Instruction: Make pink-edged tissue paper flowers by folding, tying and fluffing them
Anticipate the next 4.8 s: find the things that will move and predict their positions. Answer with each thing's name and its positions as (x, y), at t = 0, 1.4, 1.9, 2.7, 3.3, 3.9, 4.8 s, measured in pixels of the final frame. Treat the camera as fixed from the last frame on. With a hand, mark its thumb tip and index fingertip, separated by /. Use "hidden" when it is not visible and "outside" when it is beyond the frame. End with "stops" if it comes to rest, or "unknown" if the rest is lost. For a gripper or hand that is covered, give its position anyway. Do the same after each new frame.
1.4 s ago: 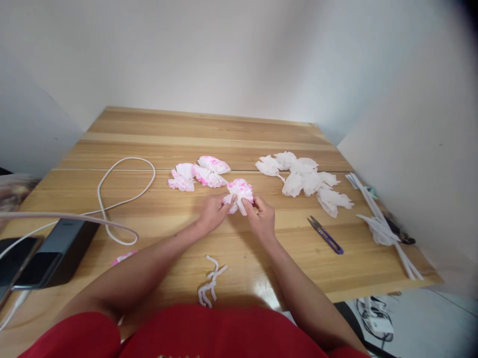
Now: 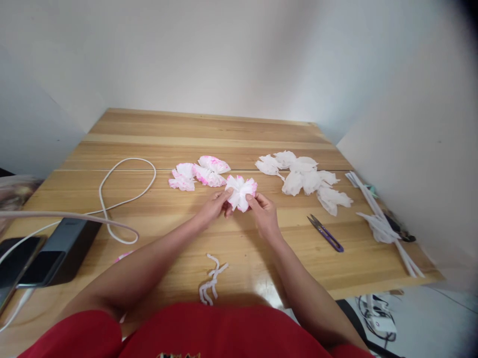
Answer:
left hand: (234, 188)/(233, 207) (235, 197)/(235, 184) (242, 200)/(237, 196) (232, 191)/(230, 197) (240, 199)/(234, 197) (231, 189)/(225, 201) (232, 188)/(227, 201)

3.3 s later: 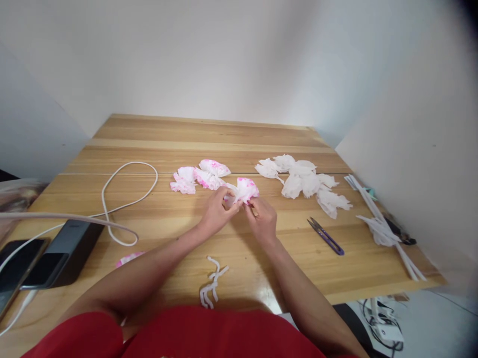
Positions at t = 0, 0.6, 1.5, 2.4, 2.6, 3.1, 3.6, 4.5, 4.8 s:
pink-edged tissue paper flower: (243, 193) (239, 195) (238, 197) (241, 193) (242, 193) (240, 198) (240, 197) (240, 205) (241, 203)
left hand: (240, 201)/(235, 199) (231, 192)/(226, 203) (232, 191)/(227, 204) (239, 199)/(236, 201) (240, 199)/(234, 198) (235, 197)/(232, 203) (234, 195)/(231, 199) (236, 200)/(230, 210) (235, 194)/(228, 207)
right hand: (246, 203)/(245, 206) (245, 199)/(244, 203) (251, 197)/(246, 207) (242, 206)/(238, 200) (238, 209)/(232, 208) (243, 203)/(249, 198) (245, 200)/(249, 206) (241, 204)/(246, 211) (249, 197)/(248, 204)

